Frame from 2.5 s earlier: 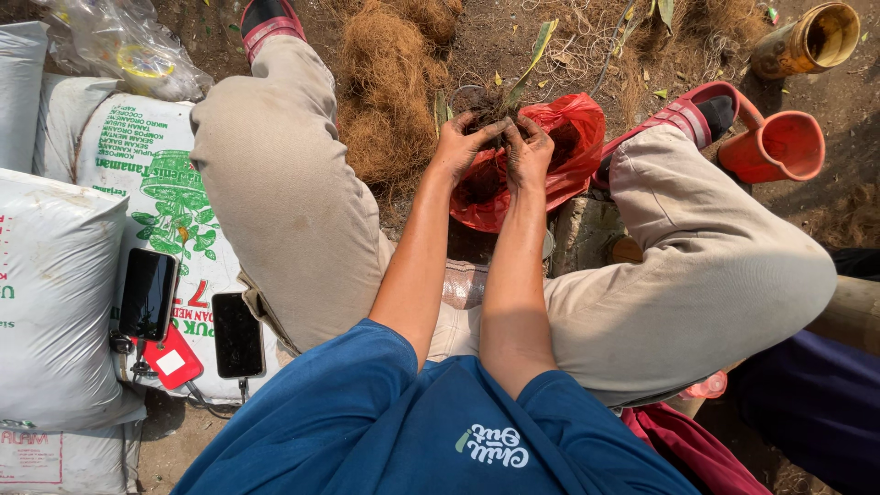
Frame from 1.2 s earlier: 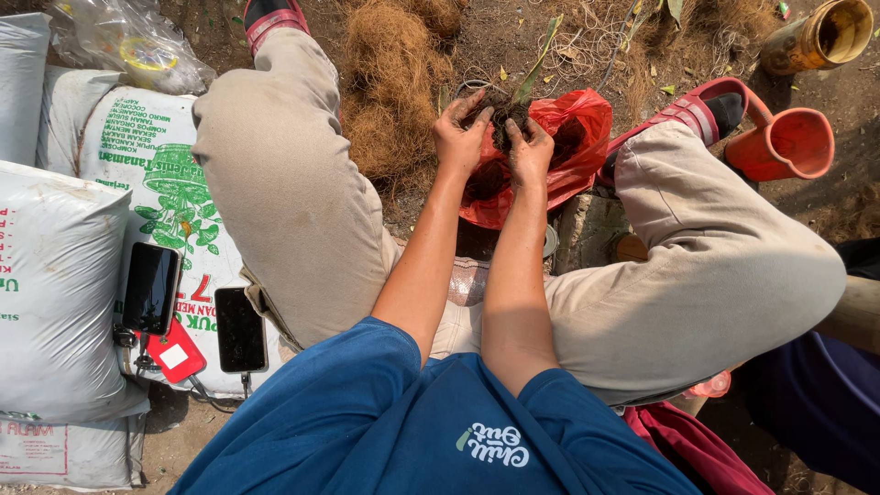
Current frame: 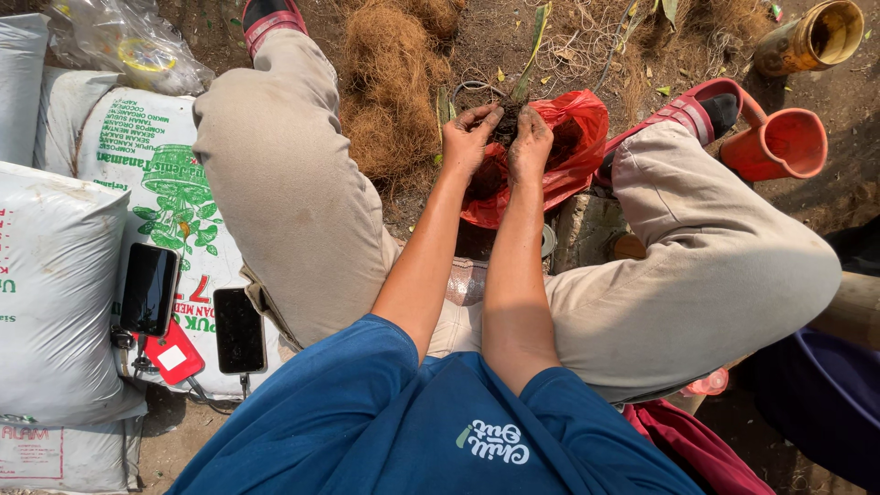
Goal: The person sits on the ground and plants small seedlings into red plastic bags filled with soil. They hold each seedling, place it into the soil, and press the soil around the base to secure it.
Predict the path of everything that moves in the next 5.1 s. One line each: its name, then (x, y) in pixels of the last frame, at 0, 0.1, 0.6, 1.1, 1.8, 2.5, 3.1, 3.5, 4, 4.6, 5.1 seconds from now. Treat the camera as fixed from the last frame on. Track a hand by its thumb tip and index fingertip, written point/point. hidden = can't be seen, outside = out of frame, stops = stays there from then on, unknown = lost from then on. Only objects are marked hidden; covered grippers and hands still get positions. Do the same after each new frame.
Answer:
snake plant seedling with soil ball: (520, 91) (519, 92) (521, 90) (519, 93) (524, 103) (501, 90) (507, 110) (492, 104) (479, 111) (476, 108) (489, 110)
left hand: (501, 114)/(496, 105) (503, 121)/(495, 110) (495, 133)/(493, 110) (499, 113)/(502, 107) (512, 119)/(523, 124) (511, 125)/(503, 126) (515, 135)/(515, 125) (515, 129)/(505, 134) (502, 123)/(497, 136) (489, 126)/(497, 128) (494, 120)/(507, 121)
right hand: (524, 113)/(525, 106) (525, 110)/(523, 103) (500, 112)/(515, 105) (511, 111)/(519, 106) (525, 117)/(526, 118) (563, 120)/(536, 105) (572, 133)/(530, 112) (565, 129)/(525, 112) stops

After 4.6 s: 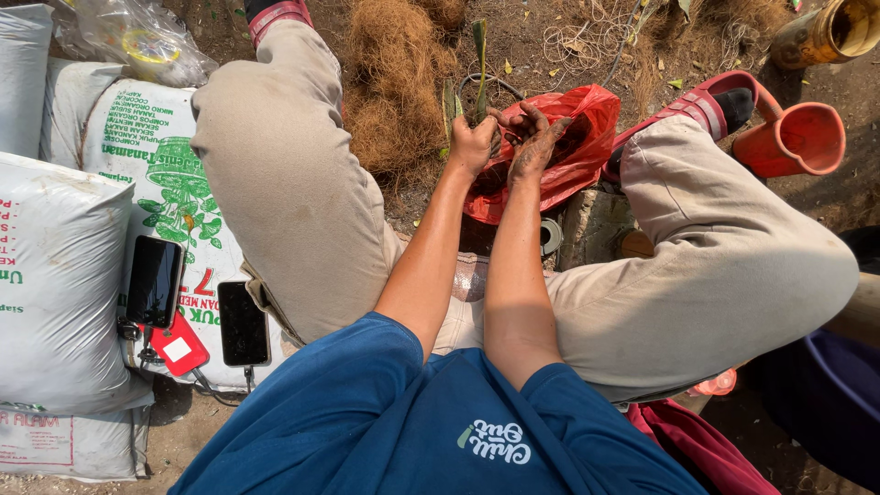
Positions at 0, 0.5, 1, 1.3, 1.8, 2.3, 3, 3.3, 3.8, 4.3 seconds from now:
snake plant seedling with soil ball: (481, 99) (495, 101) (490, 100) (495, 102) (492, 106) (496, 106) (501, 111) (491, 112) (474, 111) (495, 113)
left hand: (494, 117)/(503, 120) (500, 111)/(513, 112) (505, 113)/(509, 106) (512, 117)/(511, 112) (512, 117)/(515, 119) (515, 120)/(514, 110) (516, 134)/(506, 133) (508, 118)/(502, 118) (494, 121)/(496, 117) (489, 121)/(502, 122)
right hand: (568, 120)/(524, 105) (567, 120)/(523, 106) (564, 119)/(520, 106) (562, 119)/(520, 107) (560, 118)/(519, 106) (559, 119)/(517, 108) (547, 124)/(503, 112) (543, 126)/(500, 115) (547, 125)/(503, 113) (556, 130)/(510, 115)

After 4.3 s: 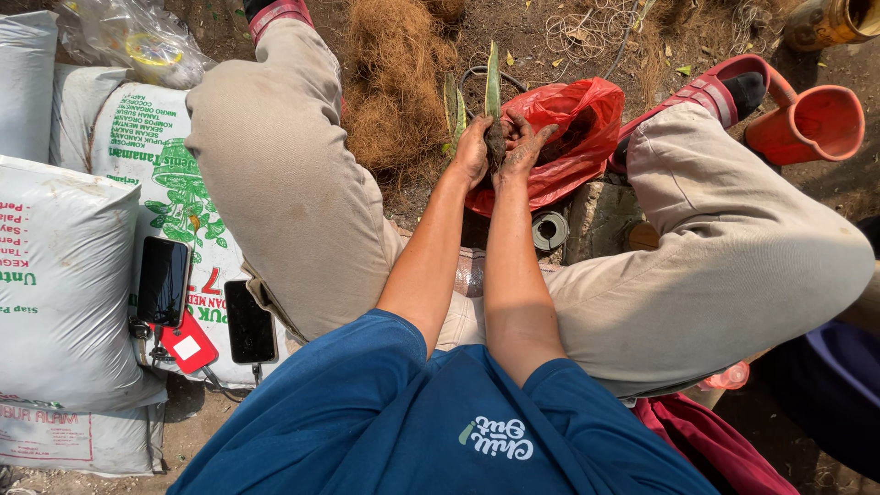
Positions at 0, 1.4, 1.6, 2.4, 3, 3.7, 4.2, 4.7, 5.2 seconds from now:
left hand: (488, 118)/(501, 118) (495, 121)/(504, 117) (495, 123)/(495, 110) (510, 121)/(513, 114) (495, 112)/(510, 112) (505, 124)/(515, 120) (503, 118)/(504, 106) (505, 123)/(504, 104) (498, 116)/(507, 105)
right hand: (556, 126)/(510, 112) (552, 129)/(509, 120) (551, 130)/(508, 121) (549, 127)/(506, 125) (547, 130)/(510, 115) (542, 132)/(506, 138) (543, 135)/(504, 125) stops

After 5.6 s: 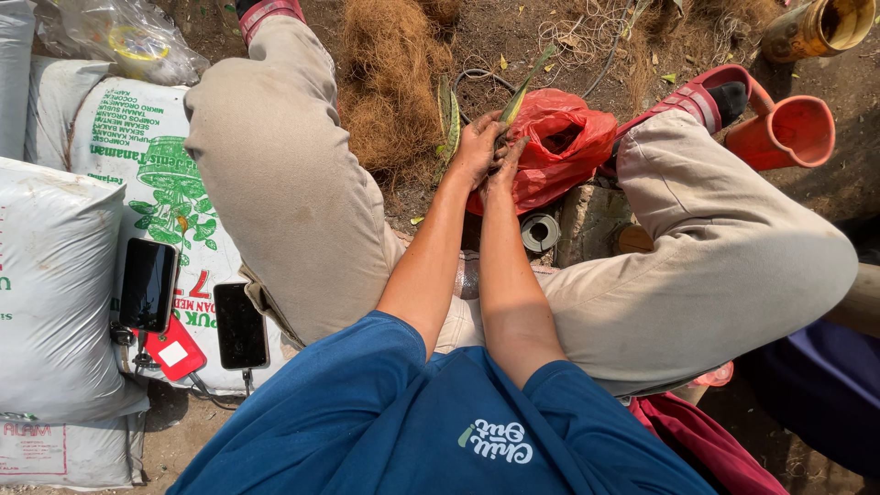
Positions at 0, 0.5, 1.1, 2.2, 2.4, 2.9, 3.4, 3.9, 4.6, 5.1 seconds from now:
right hand: (530, 136)/(502, 139) (524, 137)/(500, 130) (519, 139)/(496, 130) (522, 137)/(500, 125) (515, 137)/(494, 127) (509, 137)/(492, 130) (511, 138)/(492, 130) (516, 139)/(495, 130) (528, 135)/(505, 124) (527, 134)/(505, 120)

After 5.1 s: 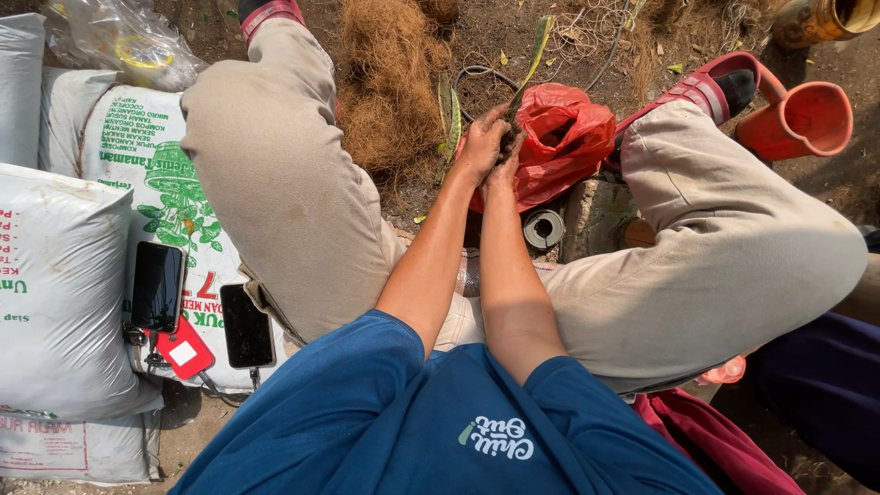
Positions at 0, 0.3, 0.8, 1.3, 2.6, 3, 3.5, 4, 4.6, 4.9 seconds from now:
snake plant seedling with soil ball: (514, 106) (517, 108) (519, 107) (505, 96) (547, 123) (538, 104) (525, 118) (528, 118) (541, 117) (551, 121)
left hand: (506, 120)/(513, 105) (506, 119)/(518, 108) (515, 123)/(520, 113) (501, 113)/(507, 101) (527, 131)/(534, 119) (469, 109)/(478, 100) (479, 112)/(487, 109) (485, 112)/(496, 113) (509, 133)/(509, 129) (515, 130)/(504, 122)
right hand: (530, 128)/(507, 116) (528, 127)/(508, 112) (525, 129)/(504, 113) (546, 130)/(512, 117) (569, 122)/(530, 115) (543, 110)/(528, 104) (511, 114)/(510, 113) (513, 110)/(511, 111) (516, 105)/(522, 100) (525, 107)/(528, 106)

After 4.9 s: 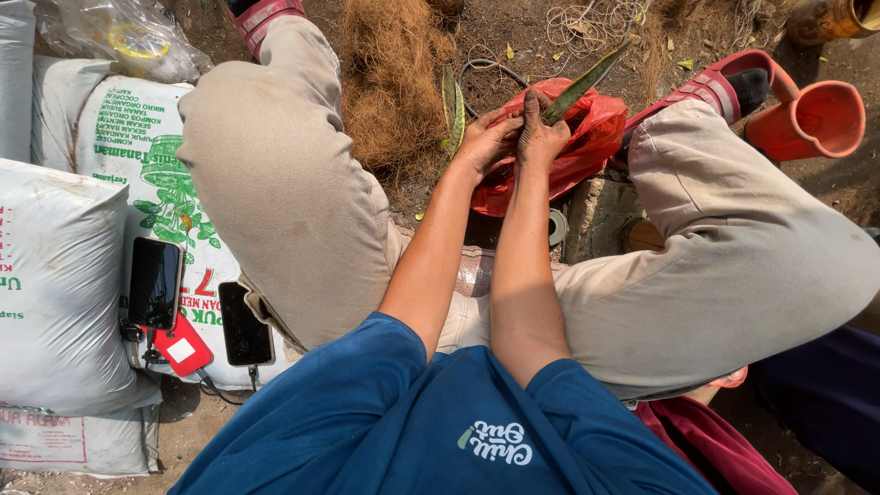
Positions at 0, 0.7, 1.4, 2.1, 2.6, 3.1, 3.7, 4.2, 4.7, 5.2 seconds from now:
snake plant seedling with soil ball: (554, 111) (543, 100) (534, 100) (520, 84) (521, 85) (531, 100) (530, 90) (511, 103) (479, 96) (488, 100)
red plastic bag of soil: (569, 146) (569, 146) (569, 146) (569, 146) (569, 146) (569, 146) (569, 146) (548, 141) (538, 133) (538, 133)
left hand: (516, 121)/(505, 111) (469, 107)/(480, 104) (484, 94)/(484, 100) (495, 95)/(501, 105) (495, 98)/(507, 96) (517, 116)/(514, 126) (516, 108)/(503, 94) (499, 109)/(507, 125) (468, 103)/(480, 109) (478, 99)/(487, 104)
right hand: (527, 96)/(530, 95) (506, 99)/(520, 96) (497, 102)/(515, 92) (492, 111)/(519, 84) (491, 110)/(518, 80) (497, 105)/(501, 99) (485, 107)/(506, 87) (599, 107)/(591, 125) (529, 134)/(534, 121) (482, 163)/(511, 144)

